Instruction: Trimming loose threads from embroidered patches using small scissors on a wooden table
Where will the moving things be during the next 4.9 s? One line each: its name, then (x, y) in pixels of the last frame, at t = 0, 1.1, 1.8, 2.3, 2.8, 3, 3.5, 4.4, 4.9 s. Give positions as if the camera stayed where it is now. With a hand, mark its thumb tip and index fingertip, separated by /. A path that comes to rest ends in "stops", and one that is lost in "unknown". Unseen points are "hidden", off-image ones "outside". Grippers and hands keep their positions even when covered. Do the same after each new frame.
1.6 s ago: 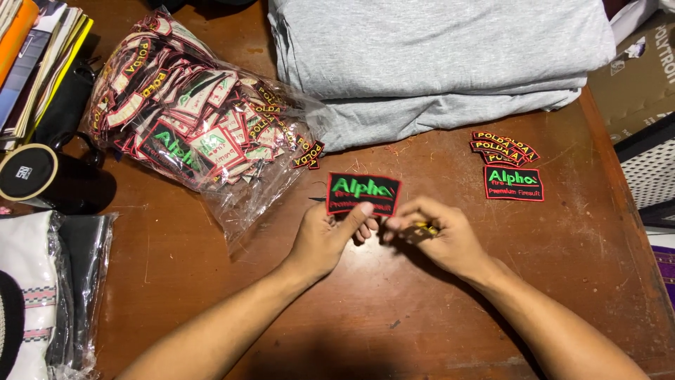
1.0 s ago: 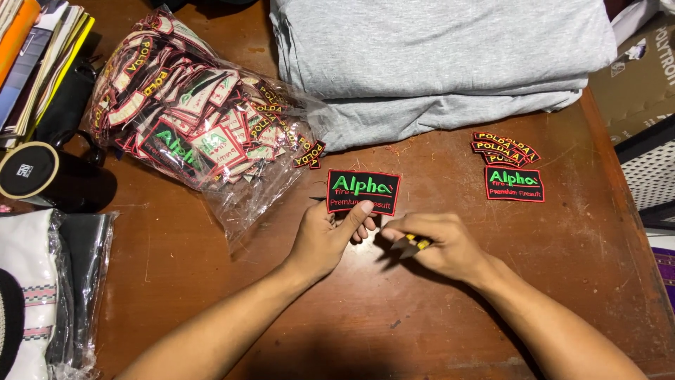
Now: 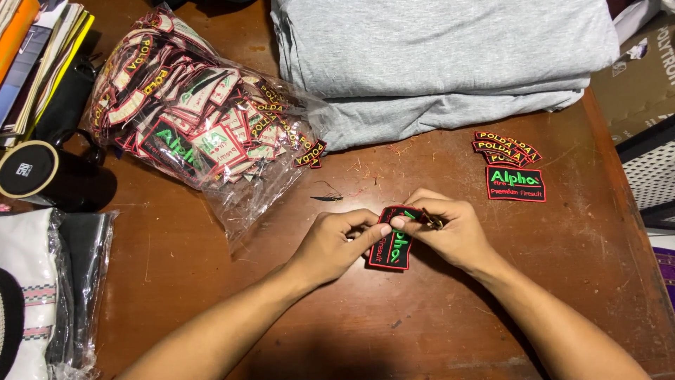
black Alpha patch with red border: (394, 237) (367, 239) (360, 229) (351, 216) (357, 219) stops
small yellow thread snips: (432, 220) (429, 212) (438, 204) (420, 214) (411, 212) (409, 212) stops
left hand: (383, 227)/(384, 234) (386, 226)/(389, 225) (376, 219)/(379, 215) (363, 199)/(362, 191) (370, 203)/(369, 196) stops
right hand: (395, 224)/(399, 225) (392, 218)/(395, 215) (405, 204)/(408, 199) (400, 207)/(388, 191) (401, 213)/(391, 196) (399, 214)/(389, 195) stops

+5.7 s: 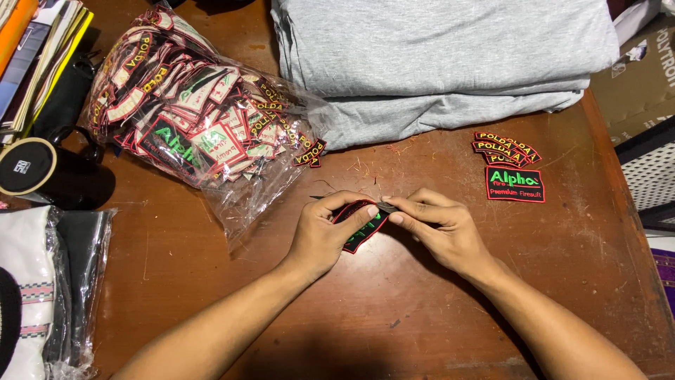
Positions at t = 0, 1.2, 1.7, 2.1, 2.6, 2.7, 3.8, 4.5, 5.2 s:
small yellow thread snips: (403, 214) (401, 214) (401, 215) (401, 215) (405, 215) (404, 216) (399, 219) (420, 205) (418, 224)
left hand: (377, 210)/(376, 203) (377, 211)/(376, 203) (380, 213)/(380, 205) (381, 211)/(380, 204) (380, 210)/(379, 203) (380, 211)/(380, 204) (379, 217)/(381, 214) (380, 213)/(381, 207) (384, 222)/(385, 217)
right hand: (394, 216)/(388, 199) (391, 217)/(385, 199) (390, 218)/(384, 201) (392, 218)/(386, 201) (397, 212)/(385, 197) (396, 215)/(383, 198) (388, 221)/(378, 198) (409, 200)/(392, 190) (392, 222)/(386, 205)

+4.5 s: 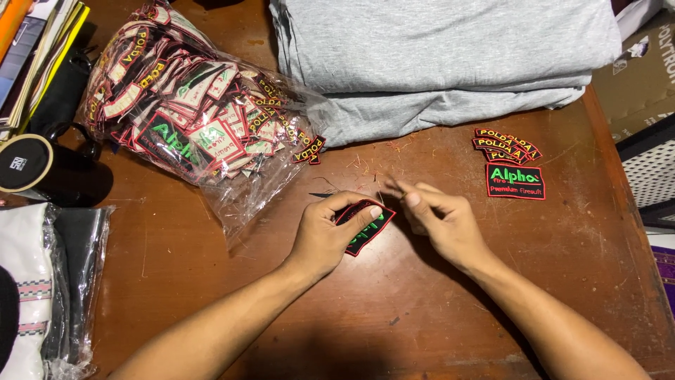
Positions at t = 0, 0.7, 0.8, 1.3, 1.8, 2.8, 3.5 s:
small yellow thread snips: (420, 203) (418, 222) (422, 222) (428, 227) (440, 190) (411, 198) (405, 212)
left hand: (380, 210)/(380, 204) (384, 220)/(385, 214) (386, 220)/(386, 215) (386, 232)/(390, 227) (377, 211)/(377, 200) (372, 210)/(367, 185) (377, 220)/(370, 201)
right hand: (409, 198)/(392, 187) (391, 220)/(386, 202) (391, 221)/(386, 211) (395, 230)/(397, 226) (411, 189)/(412, 189) (407, 202)/(397, 184) (396, 217)/(385, 200)

